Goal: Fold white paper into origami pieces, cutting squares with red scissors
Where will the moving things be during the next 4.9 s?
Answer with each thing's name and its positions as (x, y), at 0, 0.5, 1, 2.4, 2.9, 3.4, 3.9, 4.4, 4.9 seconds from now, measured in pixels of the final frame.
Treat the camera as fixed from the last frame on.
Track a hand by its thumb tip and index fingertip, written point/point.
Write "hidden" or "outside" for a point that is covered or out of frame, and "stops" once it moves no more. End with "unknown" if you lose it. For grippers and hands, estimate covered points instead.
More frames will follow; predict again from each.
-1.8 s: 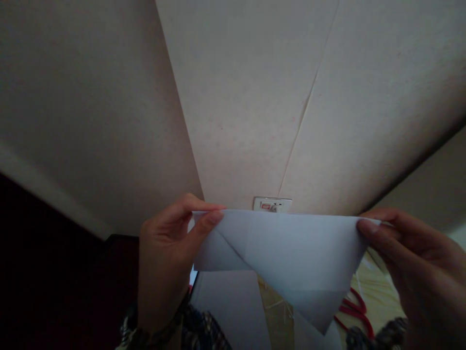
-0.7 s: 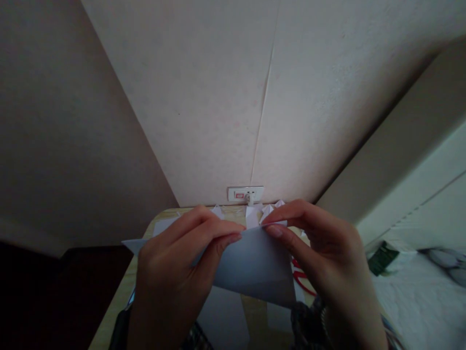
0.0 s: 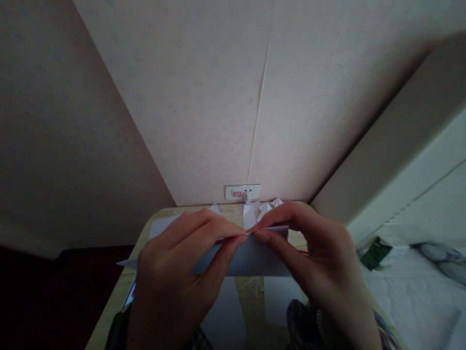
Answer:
creased white paper sheet: (244, 257) (247, 248) (241, 200) (232, 213) (216, 204) (202, 195) (177, 179) (170, 162) (152, 141)
red-handled scissors: (296, 272) (296, 272) (296, 272) (296, 272) (296, 272) (299, 270) (342, 267) hidden hidden
left hand: (239, 233)/(244, 244) (204, 209)/(210, 212) (166, 225)/(148, 193) (201, 231)/(201, 220) (194, 222)/(184, 192) (176, 214)/(167, 180) (150, 203)/(131, 170) (154, 204)/(128, 169) (176, 220)/(156, 192)
right hand: (256, 229)/(259, 239) (292, 210)/(295, 215) (327, 197)/(334, 207) (285, 215)/(287, 197) (321, 241)/(314, 229) (312, 274)/(301, 263) (314, 268)/(310, 253) (294, 235)/(316, 230) (305, 255)/(317, 247)

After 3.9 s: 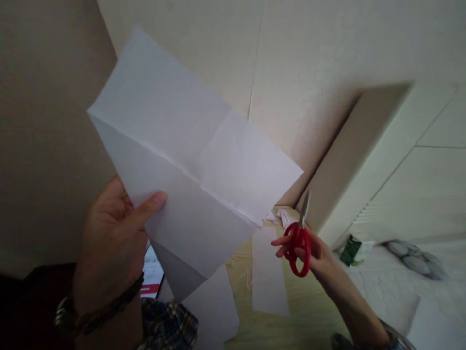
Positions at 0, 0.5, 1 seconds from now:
creased white paper sheet: (188, 175) (188, 162) (175, 149)
red-handled scissors: (300, 235) (314, 203) (313, 218)
left hand: (171, 189)/(158, 168) (175, 189)/(159, 166) (187, 203)/(172, 184)
right hand: (288, 246)/(286, 238) (265, 209)/(280, 207) (273, 224)/(282, 221)

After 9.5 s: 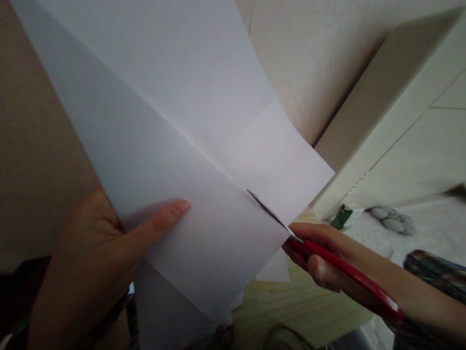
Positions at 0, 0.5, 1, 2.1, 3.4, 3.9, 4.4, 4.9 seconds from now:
creased white paper sheet: hidden hidden (195, 153) (211, 164) (214, 167) (222, 174) (223, 178) (226, 184)
right hand: (302, 264)/(308, 275) (303, 260)/(310, 275) (305, 259)/(307, 270) (302, 254)/(309, 270) (305, 255)/(307, 264) (305, 250)/(301, 259) (306, 251)/(294, 261) (303, 248)/(280, 260)

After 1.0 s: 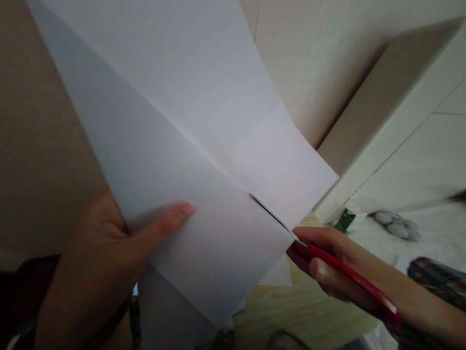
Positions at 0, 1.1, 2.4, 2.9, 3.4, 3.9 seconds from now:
creased white paper sheet: (198, 156) (214, 167) (217, 170) (225, 176) (225, 181) (229, 186)
red-handled scissors: (316, 253) (315, 250) (317, 247) (317, 243) stops
left hand: (185, 204)/(173, 186) (201, 208)/(191, 197) (203, 205)/(196, 197) (213, 210)/(204, 201) (211, 210)/(200, 192) (212, 212)/(201, 199)
right hand: (308, 265)/(309, 275) (305, 259)/(311, 276) (308, 260)/(309, 269) (308, 255)/(303, 264) (309, 256)/(296, 266) (306, 253)/(282, 264)

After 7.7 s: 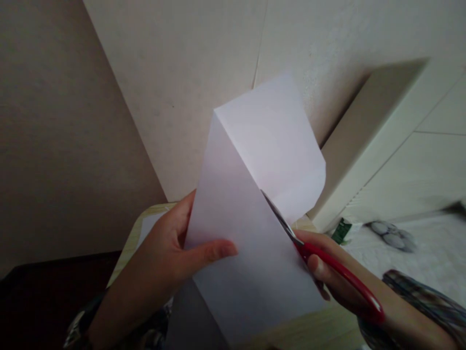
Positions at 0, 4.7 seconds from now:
creased white paper sheet: (251, 214) (248, 224)
left hand: (235, 245)/(229, 203) (238, 241)/(240, 214)
right hand: (305, 259)/(291, 272) (299, 270)/(276, 281)

